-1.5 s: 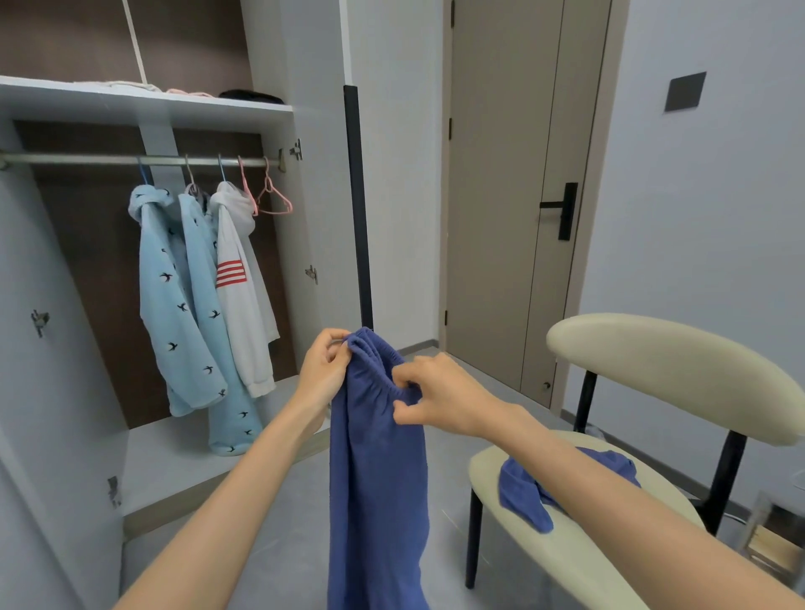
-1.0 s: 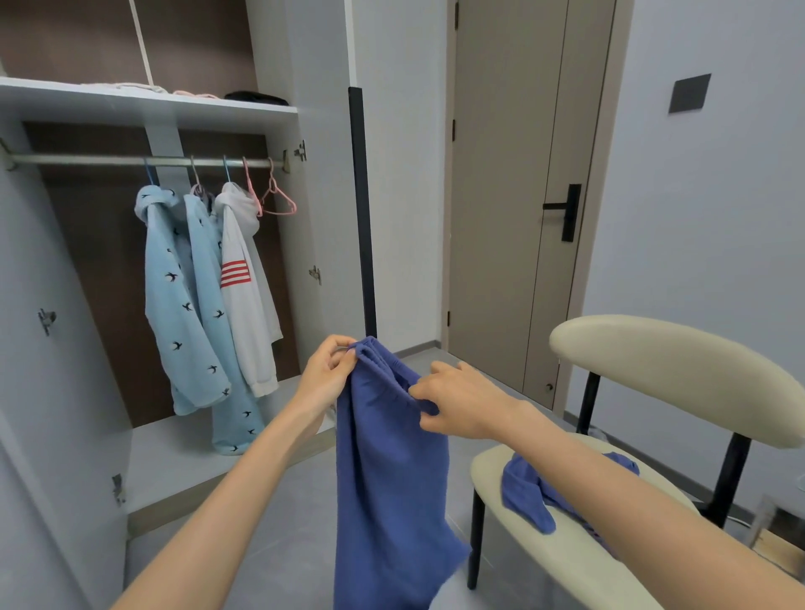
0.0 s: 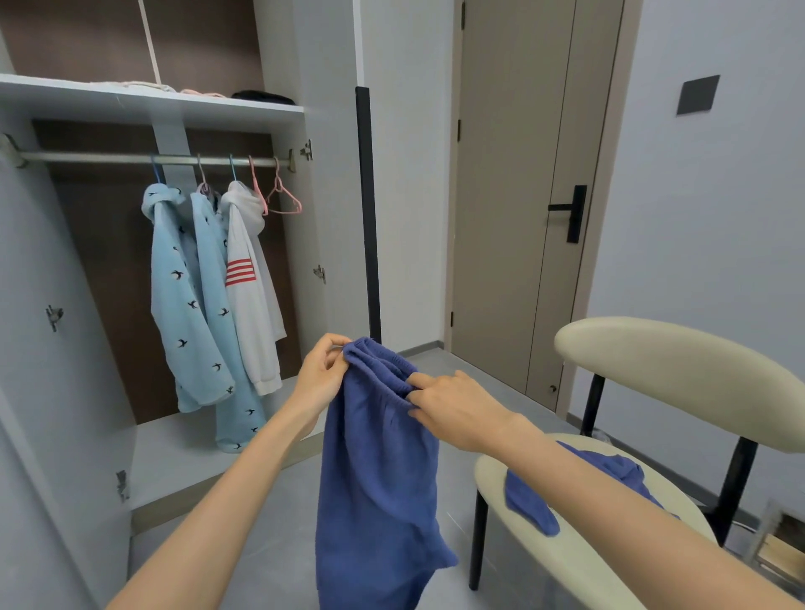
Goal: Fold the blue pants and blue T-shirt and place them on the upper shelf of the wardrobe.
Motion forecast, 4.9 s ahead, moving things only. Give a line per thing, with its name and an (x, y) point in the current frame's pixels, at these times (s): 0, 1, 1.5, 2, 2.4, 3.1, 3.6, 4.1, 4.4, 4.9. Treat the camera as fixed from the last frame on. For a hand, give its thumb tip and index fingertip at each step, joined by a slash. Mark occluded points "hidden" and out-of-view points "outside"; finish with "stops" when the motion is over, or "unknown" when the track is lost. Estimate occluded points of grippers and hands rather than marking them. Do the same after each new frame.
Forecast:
blue pants: (379, 484) (397, 480) (423, 423) (649, 474) outside outside outside outside outside outside
left hand: (348, 349)/(357, 346) (360, 348)/(363, 343) (431, 269)/(428, 276) outside outside unknown
right hand: (409, 399)/(416, 402) (447, 346)/(417, 349) (505, 283)/(478, 289) outside outside unknown

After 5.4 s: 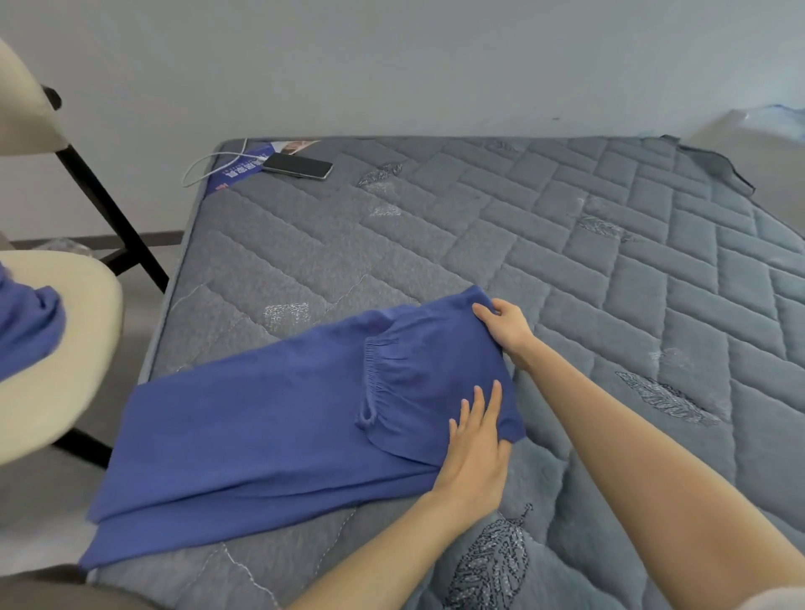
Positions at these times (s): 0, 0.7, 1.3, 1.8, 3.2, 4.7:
blue pants: (314, 421) (282, 438) (253, 440) (262, 439) (222, 449) (248, 452)
left hand: (499, 430)/(496, 377) (377, 449)/(387, 439) (306, 506)/(293, 491) (264, 467)/(241, 488) (61, 467)/(49, 497) (87, 502)/(91, 511)
right hand: (474, 307)/(473, 320) (369, 283)/(387, 289) (259, 342)/(259, 347) (315, 384)/(308, 348) (133, 359)/(123, 365) (154, 378)/(144, 384)

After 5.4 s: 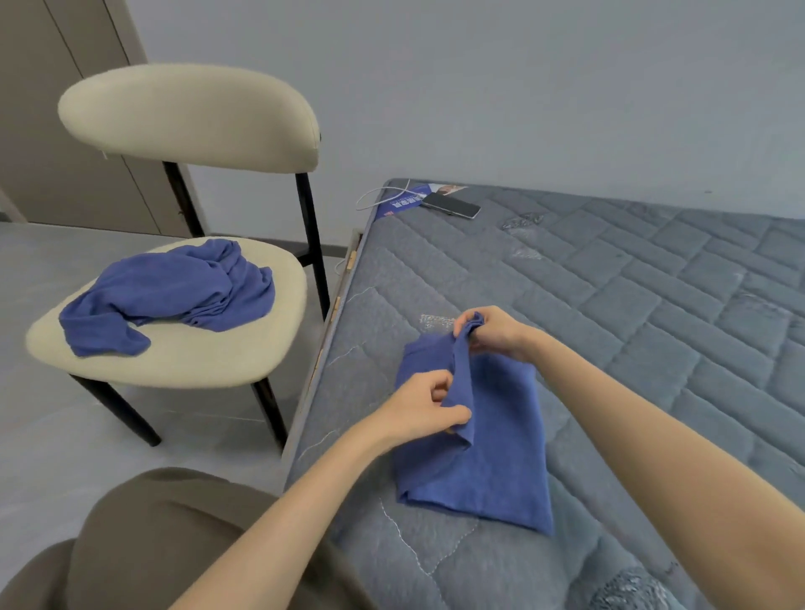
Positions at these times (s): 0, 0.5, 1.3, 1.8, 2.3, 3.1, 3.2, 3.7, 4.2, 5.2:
blue pants: (475, 434) (476, 410) (478, 421) (479, 420) (459, 390) outside outside hidden hidden hidden
left hand: (460, 414)/(455, 403) (546, 463)/(532, 452) (461, 405)/(444, 368) (457, 375)/(428, 356) (435, 336)/(419, 313) outside outside unknown
right hand: (472, 340)/(458, 340) (553, 372)/(519, 368) (502, 396)/(518, 364) (514, 380)/(546, 366) (492, 340)/(512, 326) outside outside unknown

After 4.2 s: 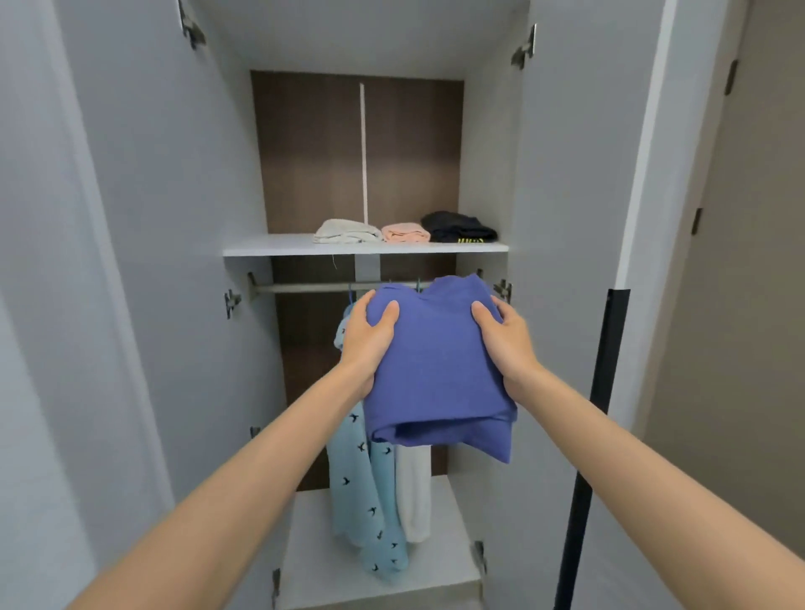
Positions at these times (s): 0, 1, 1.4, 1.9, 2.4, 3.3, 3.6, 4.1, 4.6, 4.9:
blue pants: (439, 363) (319, 219) (287, 214) (280, 239) (281, 241) (280, 227) (280, 227) (280, 227) (280, 227) hidden
left hand: (392, 298)/(377, 287) (300, 181)/(292, 181) (273, 186)/(266, 182) (268, 214)/(268, 209) (277, 229)/(270, 225) (329, 203)/(327, 191) (347, 203)/(345, 191) (362, 277)/(363, 265) (488, 396)/(492, 377) (676, 483)/(678, 461)
right hand: (474, 301)/(482, 293) (340, 189)/(336, 191) (308, 195)/(304, 196) (301, 221)/(304, 208) (293, 227)/(295, 230) (362, 201)/(357, 194) (386, 205)/(381, 197) (414, 280)/(408, 271) (565, 404)/(557, 384) outside/(795, 510)

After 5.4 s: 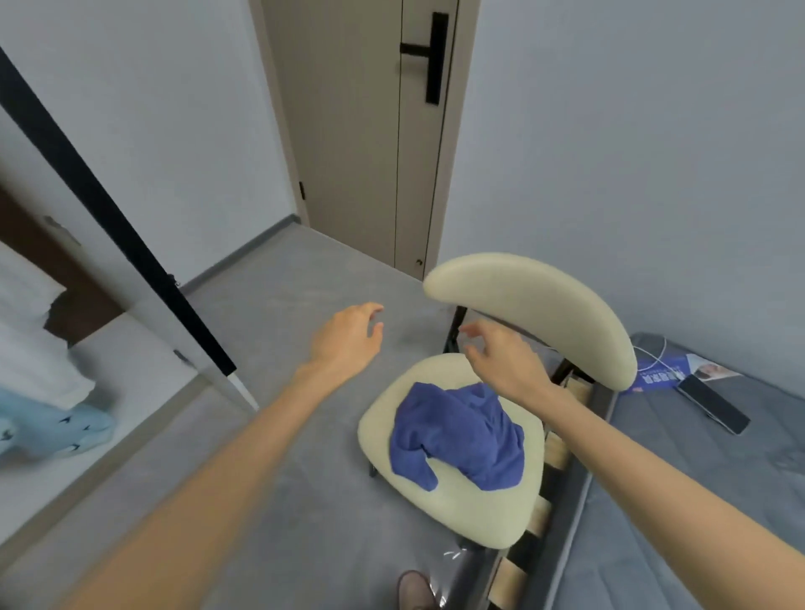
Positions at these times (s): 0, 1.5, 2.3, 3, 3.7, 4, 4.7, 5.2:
blue floral T-shirt: (457, 433) (464, 484) (444, 597) (362, 609) (436, 579) (446, 595) outside outside
left hand: (376, 320)/(378, 302) (394, 443)/(395, 446) (367, 531)/(385, 524) (309, 558)/(315, 518) (281, 526)/(306, 517) (341, 529)/(341, 514) (433, 514)/(445, 509) outside
right hand: (468, 341)/(463, 324) (536, 432)/(532, 436) (476, 536)/(464, 507) (453, 476)/(429, 488) (533, 485)/(527, 446) (597, 468)/(595, 442) outside unknown

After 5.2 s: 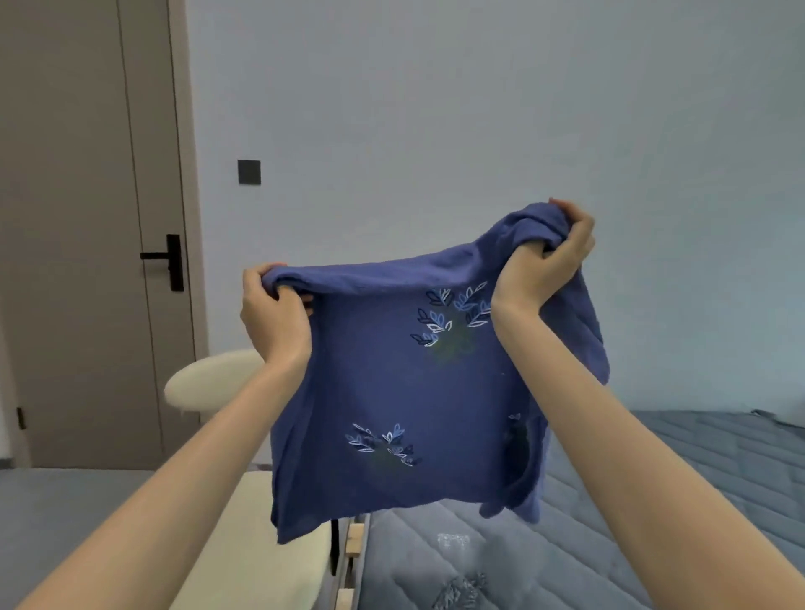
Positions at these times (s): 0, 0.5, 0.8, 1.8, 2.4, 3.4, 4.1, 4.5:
blue floral T-shirt: (415, 384) (507, 563) (499, 555) (487, 549) (490, 556) (484, 574) (479, 567) (483, 582)
left hand: (277, 289)/(287, 269) (380, 436)/(391, 443) (397, 449)/(402, 444) (444, 492)/(447, 468) outside/(461, 609) outside outside/(520, 604) outside
right hand: (544, 232)/(549, 208) (593, 419)/(597, 399) (585, 439)/(582, 426) (521, 480)/(514, 473) outside outside outside outside

